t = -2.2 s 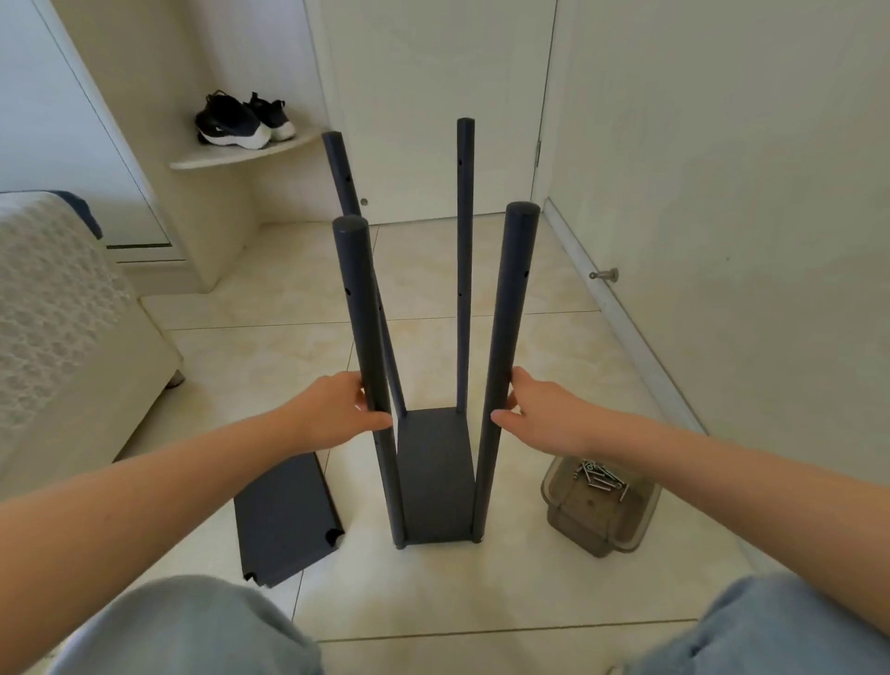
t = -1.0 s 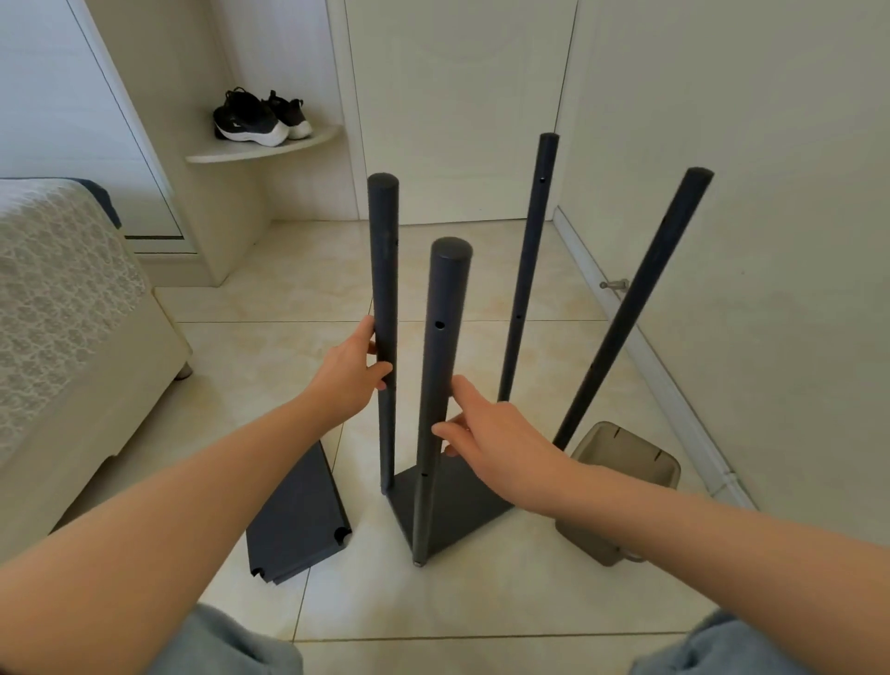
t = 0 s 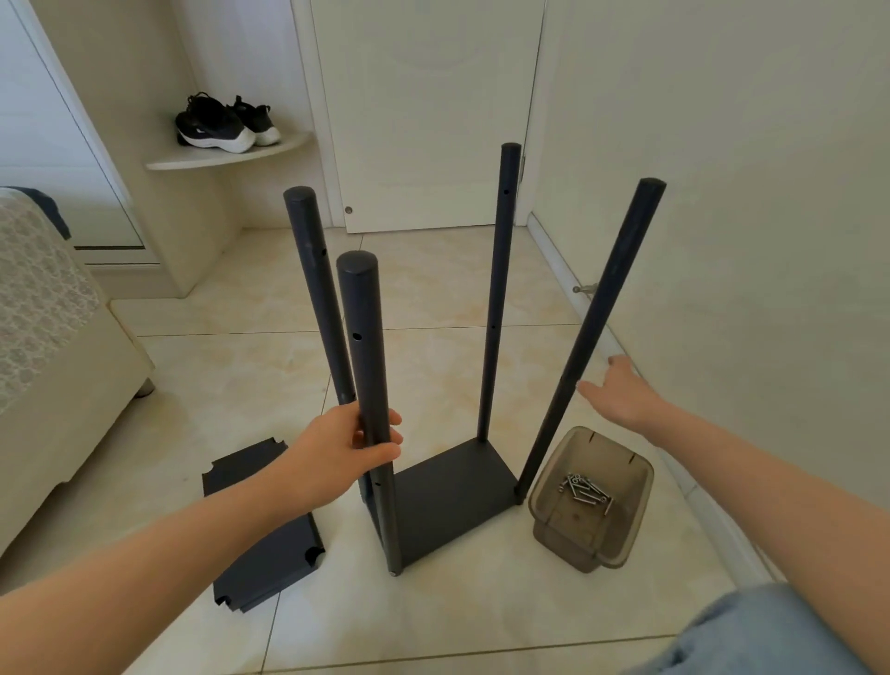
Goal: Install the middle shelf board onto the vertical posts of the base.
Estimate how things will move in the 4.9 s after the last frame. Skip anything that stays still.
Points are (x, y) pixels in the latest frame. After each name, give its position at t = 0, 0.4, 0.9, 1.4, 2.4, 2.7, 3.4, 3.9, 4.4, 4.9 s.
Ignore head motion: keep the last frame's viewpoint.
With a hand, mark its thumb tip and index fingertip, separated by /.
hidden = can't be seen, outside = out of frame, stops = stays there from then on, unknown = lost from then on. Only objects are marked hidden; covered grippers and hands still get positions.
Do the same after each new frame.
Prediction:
dark rack base with four posts: (445, 498) (438, 496) (415, 493) (406, 493) stops
dark notched shelf board: (267, 536) (267, 536) (267, 536) (267, 536) (267, 536) (267, 536) (262, 515) (257, 513) (193, 476) (198, 437)
left hand: (398, 443)/(398, 417) (356, 426)/(356, 403) (288, 412)/(285, 386) (301, 395)/(294, 361) (159, 495)/(164, 499) (175, 572)/(176, 578) (221, 581)/(216, 584) (200, 553)/(205, 571) (115, 505)/(137, 507) outside
right hand: (581, 381)/(613, 355) (561, 354)/(572, 334) (516, 355)/(524, 333) (498, 356)/(509, 333) (363, 518)/(370, 533) (320, 550)/(328, 562) (289, 572)/(305, 554) (265, 547)/(281, 544) (217, 487)/(221, 488) (281, 425)/(278, 435)

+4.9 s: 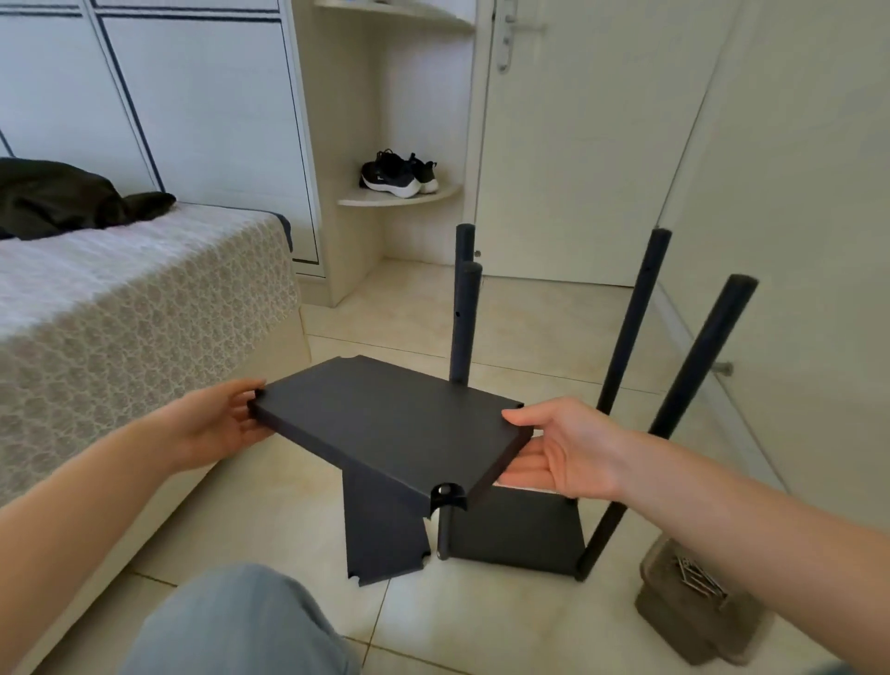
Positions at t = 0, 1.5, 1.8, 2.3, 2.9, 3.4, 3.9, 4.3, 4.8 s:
dark notched shelf board: (394, 422) (613, 214) (596, 200) (576, 254) (569, 269) (568, 278) (565, 295) (567, 307) (565, 326)
left hand: (264, 385)/(274, 394) (489, 180)/(481, 202) (495, 158)/(489, 177) (484, 216)/(476, 233) (480, 235)/(478, 251) (478, 238)/(470, 259) (472, 261)/(472, 280) (477, 268)/(477, 285) (481, 289)/(483, 305)
right hand: (498, 426)/(485, 433) (794, 186)/(780, 195) (745, 180)/(728, 192) (704, 234)/(681, 247) (691, 247)/(684, 260) (691, 250)/(671, 264) (692, 277)/(679, 286) (693, 295)/(685, 306) (681, 318)/(672, 325)

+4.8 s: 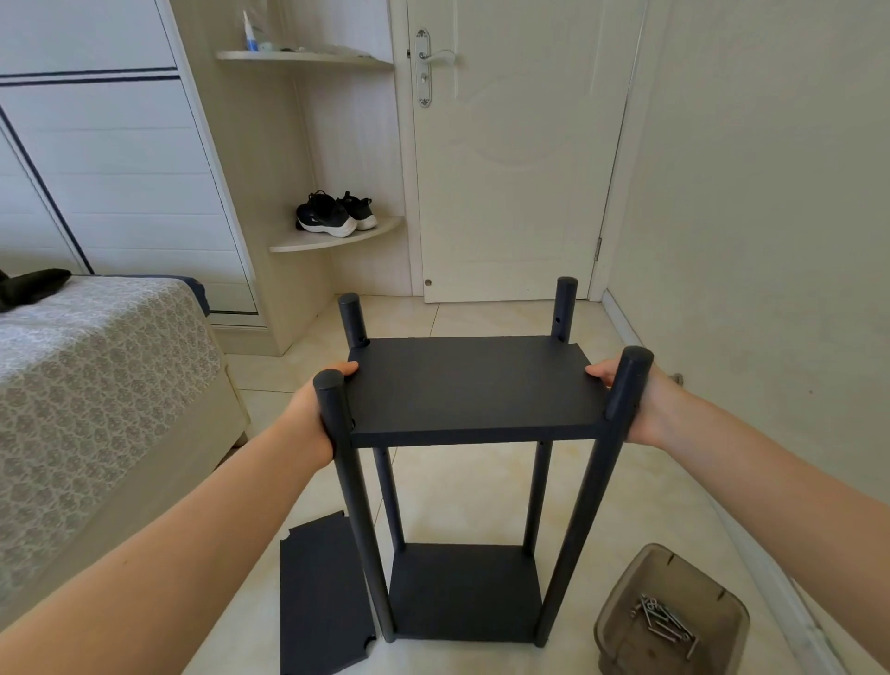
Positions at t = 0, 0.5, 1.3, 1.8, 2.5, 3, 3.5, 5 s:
dark notched shelf board: (473, 385) (470, 410) (468, 433) (467, 460) (465, 486) (463, 492) (462, 492) (472, 461)
left hand: (361, 367)/(367, 383) (365, 392)/(369, 410) (368, 419)/(373, 435) (374, 445)/(377, 463) (377, 473)/(380, 490) (374, 478)/(380, 495) (374, 474)/(377, 490) (397, 462)/(371, 458)
right hand: (579, 374)/(573, 381) (570, 397)/(569, 403) (564, 420)/(565, 426) (557, 452)/(558, 462) (554, 480)/(552, 489) (555, 487)/(554, 499) (566, 559)/(575, 558) (488, 495)/(487, 485)

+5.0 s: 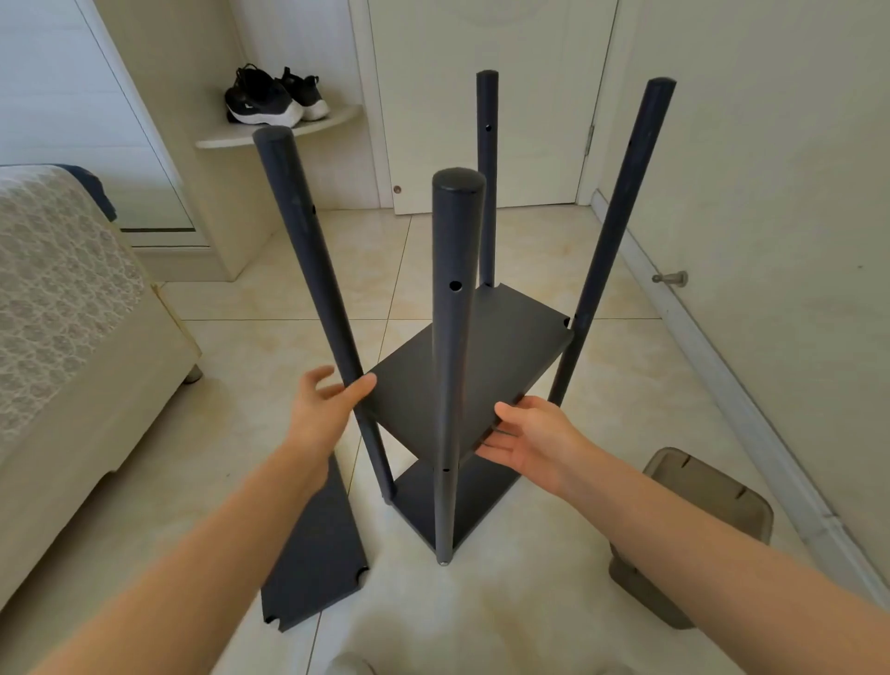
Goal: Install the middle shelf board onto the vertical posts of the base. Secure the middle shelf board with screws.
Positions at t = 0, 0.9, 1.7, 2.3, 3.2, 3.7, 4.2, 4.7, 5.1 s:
dark rack base with four posts: (459, 498) (479, 499) (493, 530) (497, 527) (479, 499) stops
dark notched shelf board: (470, 369) (496, 363) (498, 373) (494, 369) (473, 345) (481, 347) stops
translucent brown plastic tub: (698, 522) (698, 522) (698, 522) (698, 522) (698, 522) (695, 537) (650, 544) (611, 570) (611, 570)
left hand: (374, 376)/(341, 375) (444, 402)/(441, 385) (512, 448)/(514, 439) (507, 439)/(512, 430) (487, 405)/(489, 398) (492, 407)/(497, 401) (495, 411)/(498, 405) (496, 415)/(503, 408) (498, 415)/(509, 416)
right hand: (491, 407)/(488, 396) (551, 391)/(543, 392) (554, 405)/(552, 393) (537, 426)/(529, 394) (560, 392)/(553, 375) (622, 518)/(648, 524) (572, 583)/(590, 547) (590, 555)/(587, 559) (610, 567)/(599, 540)

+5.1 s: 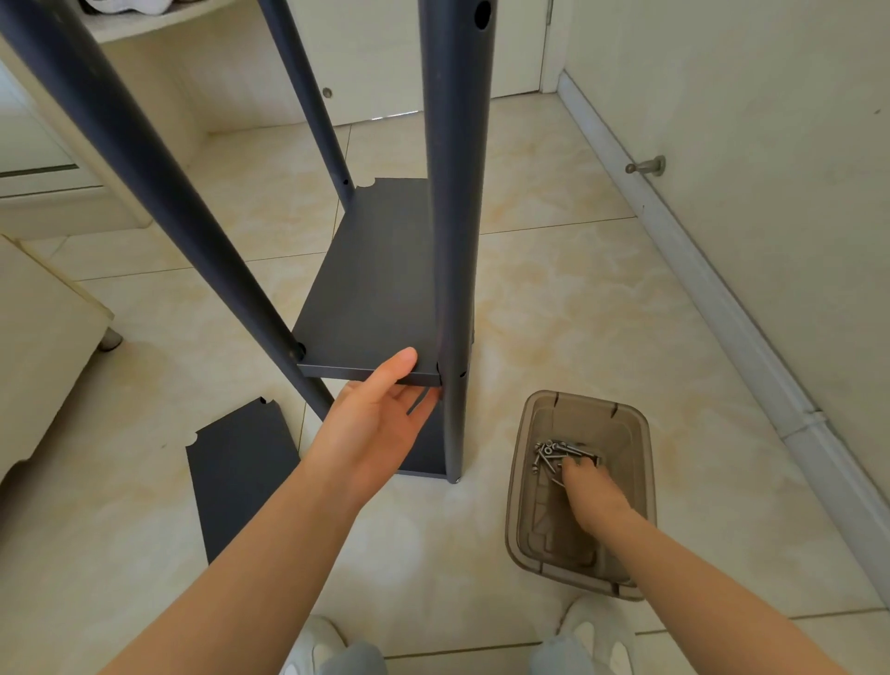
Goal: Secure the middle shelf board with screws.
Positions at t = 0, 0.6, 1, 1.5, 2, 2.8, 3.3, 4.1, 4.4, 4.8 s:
dark notched shelf board: (391, 274) (389, 273) (377, 269) (379, 274) (374, 265) (376, 263) (377, 265) (379, 261) (378, 267) (370, 269)
silver screw: hidden (541, 463) (487, 402) (474, 391) (468, 389) (459, 381) stops
left hand: (420, 355)/(431, 355) (416, 354)/(422, 339) (413, 351)/(414, 348) (417, 352)/(422, 358) (414, 352)/(418, 362) (411, 347)/(416, 359) (414, 348)/(413, 349) (406, 345)/(414, 335) (406, 344)/(411, 342) (404, 344)/(408, 348)
right hand: (582, 494)/(571, 467) (551, 471)/(552, 469) (497, 423)/(501, 418) (485, 409)/(487, 406) (478, 404)/(479, 400) (465, 382)/(464, 378) (463, 387)/(462, 386) (449, 382)/(415, 328) (444, 373)/(419, 339) (443, 373)/(421, 346)

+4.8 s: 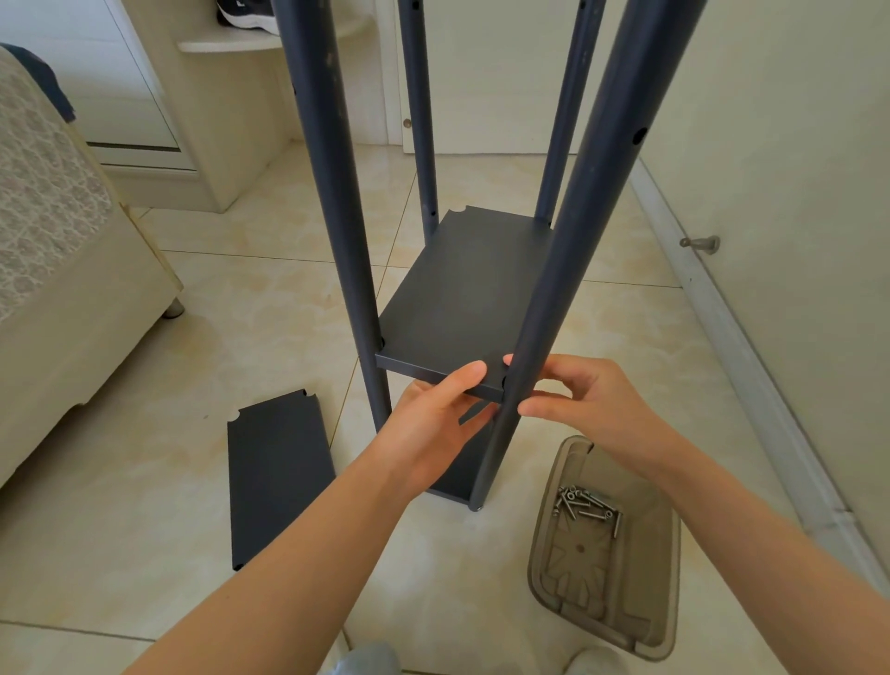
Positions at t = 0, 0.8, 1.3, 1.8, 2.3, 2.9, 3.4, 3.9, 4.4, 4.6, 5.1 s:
dark rack base with four posts: (463, 470) (463, 470) (463, 470) (463, 470) (463, 470) (463, 470) (463, 470) (470, 483) (456, 464) (452, 462) (443, 424)
dark notched shelf board: (469, 294) (477, 292) (489, 296) (489, 294) (484, 295) (480, 296) (477, 289) (481, 281) (470, 286) (460, 282) (370, 264)
small metal hex key: hidden hidden hidden hidden (588, 500) hidden hidden hidden (534, 313) (522, 306) (414, 261)
left hand: (485, 365)/(488, 369) (492, 373)/(501, 372) (493, 372)/(503, 379) (492, 372)/(501, 378) (490, 372)/(492, 376) (491, 375)/(500, 367) (472, 368)/(485, 382) (565, 415)/(541, 342) (542, 398)/(539, 315) (529, 398)/(526, 309) (426, 366)/(415, 290)
right hand: (517, 398)/(503, 369) (598, 514)/(593, 509) (586, 498)/(578, 503) (577, 497)/(577, 502) (584, 507)/(586, 506) (535, 290)/(510, 304) (530, 299)/(514, 303) (535, 298)/(520, 310) (533, 285)/(502, 307) (522, 283)/(495, 306) (405, 246)/(402, 271)

